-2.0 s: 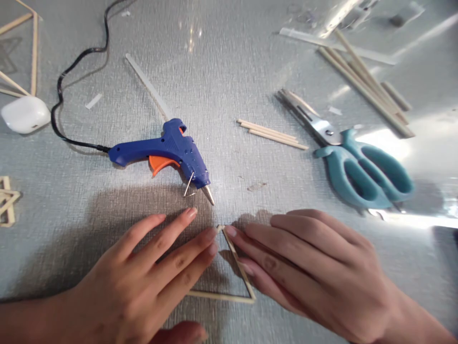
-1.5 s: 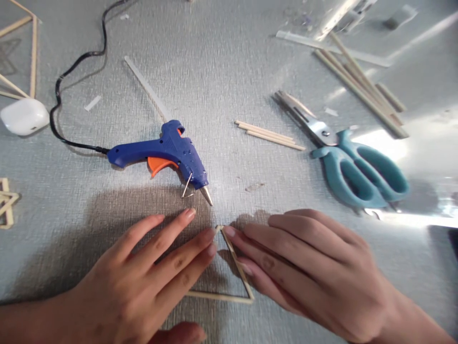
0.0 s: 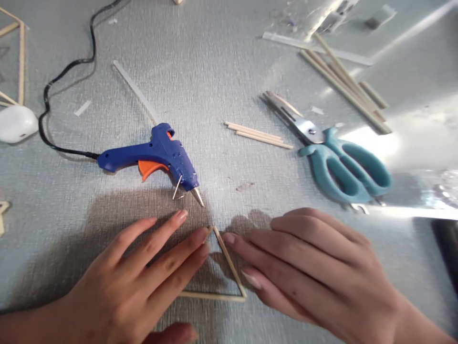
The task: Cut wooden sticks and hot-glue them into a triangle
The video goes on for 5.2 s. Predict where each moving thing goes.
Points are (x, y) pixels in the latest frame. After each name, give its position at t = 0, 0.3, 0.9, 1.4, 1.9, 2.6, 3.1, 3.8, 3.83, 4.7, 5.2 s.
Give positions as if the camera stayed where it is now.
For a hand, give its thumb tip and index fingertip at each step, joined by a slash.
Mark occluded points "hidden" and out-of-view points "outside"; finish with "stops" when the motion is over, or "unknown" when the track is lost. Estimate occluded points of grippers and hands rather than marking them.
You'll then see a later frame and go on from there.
left hand: (193, 328)/(207, 255) (196, 324)/(209, 252) (195, 325)/(208, 253) (193, 325)/(207, 251) (149, 311)/(184, 285) (142, 316)/(149, 297) (161, 296)/(160, 284) (164, 295)/(162, 281) (164, 295)/(162, 282) (161, 294)/(161, 276) (159, 299)/(161, 278)
right hand: (242, 261)/(231, 241) (237, 252)/(225, 231) (232, 249)/(220, 230) (240, 253)/(225, 236) (284, 224)/(266, 236) (276, 285)/(257, 280) (209, 323)/(180, 292) (206, 319)/(180, 288) (206, 319)/(180, 288) (321, 279)/(245, 263) (330, 273)/(254, 261)

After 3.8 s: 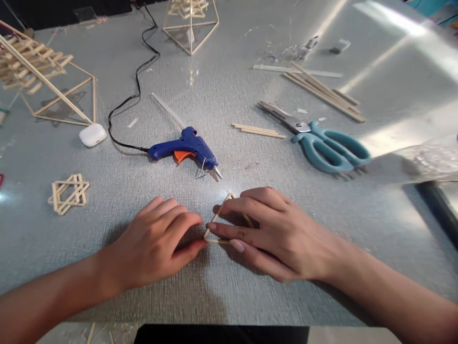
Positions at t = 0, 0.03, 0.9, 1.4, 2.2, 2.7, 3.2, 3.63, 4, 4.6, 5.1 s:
left hand: (200, 240)/(198, 230) (200, 240)/(198, 230) (198, 239)/(198, 226) (197, 242)/(198, 226) (196, 240)/(198, 230) (197, 243)/(198, 230) (191, 246)/(196, 232) (192, 243)/(197, 231) (187, 238)/(194, 233) (183, 234)/(194, 232) (183, 232)/(196, 230)
right hand: (235, 242)/(213, 230) (235, 242)/(213, 230) (301, 186)/(257, 193) (305, 181)/(263, 190) (235, 241)/(211, 229) (235, 241)/(211, 230) (228, 250)/(210, 231) (225, 247)/(210, 230) (225, 247)/(210, 229) stops

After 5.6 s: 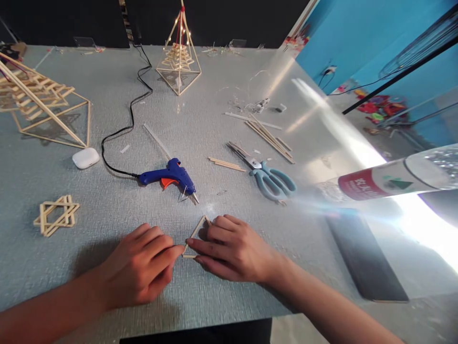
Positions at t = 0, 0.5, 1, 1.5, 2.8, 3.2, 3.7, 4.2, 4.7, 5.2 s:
left hand: (171, 260)/(185, 251) (177, 263)/(194, 248) (184, 265)/(199, 246) (184, 266)/(197, 245) (182, 256)/(197, 230) (181, 256)/(197, 231) (182, 256)/(197, 230) (182, 256)/(197, 231) (172, 257)/(189, 238) (164, 253)/(185, 237)
right hand: (199, 259)/(189, 243) (224, 222)/(213, 213) (222, 222)/(212, 213) (222, 223)/(213, 214) (208, 272)/(197, 259) (205, 272)/(193, 258) (205, 268)/(192, 258) (204, 269)/(192, 258) stops

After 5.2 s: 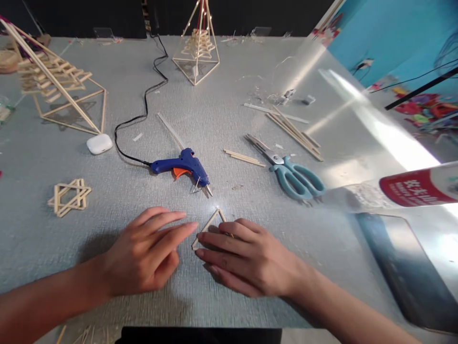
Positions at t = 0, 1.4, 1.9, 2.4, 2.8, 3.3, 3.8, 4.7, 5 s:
blue hot glue gun: (185, 163) (172, 159) (121, 200) (128, 236) (136, 278) (139, 279) (141, 280) (144, 275) (139, 283)
left hand: (172, 245)/(196, 229) (177, 169)/(163, 157) (123, 215)/(116, 195) unknown
right hand: (213, 268)/(198, 255) (213, 276)/(196, 264) (213, 275)/(198, 260) (215, 268)/(201, 255) (217, 264)/(202, 252) (220, 262)/(205, 255) stops

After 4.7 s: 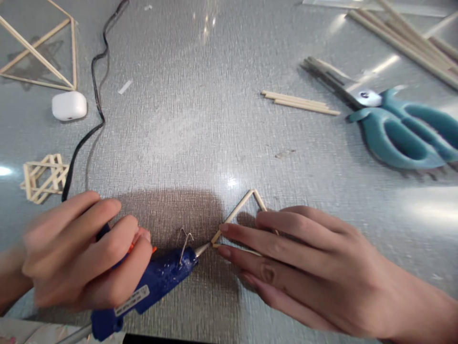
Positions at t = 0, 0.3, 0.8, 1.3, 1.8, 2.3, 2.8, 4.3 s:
left hand: (140, 238)/(138, 244) (135, 243)/(137, 243) (136, 245)/(139, 240) (135, 243)/(139, 239) (132, 248)/(140, 244) stops

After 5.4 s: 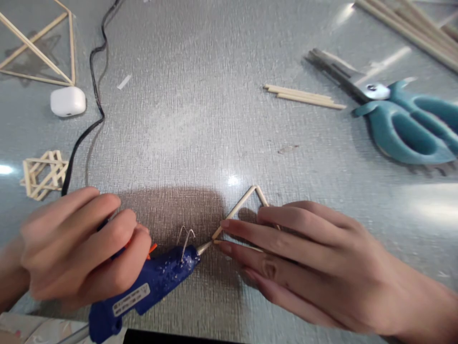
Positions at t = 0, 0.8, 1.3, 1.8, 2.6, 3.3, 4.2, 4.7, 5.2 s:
blue hot glue gun: (135, 289) (139, 288) (137, 288) (137, 289) (138, 289) (140, 289) (141, 289) (131, 238) (123, 200)

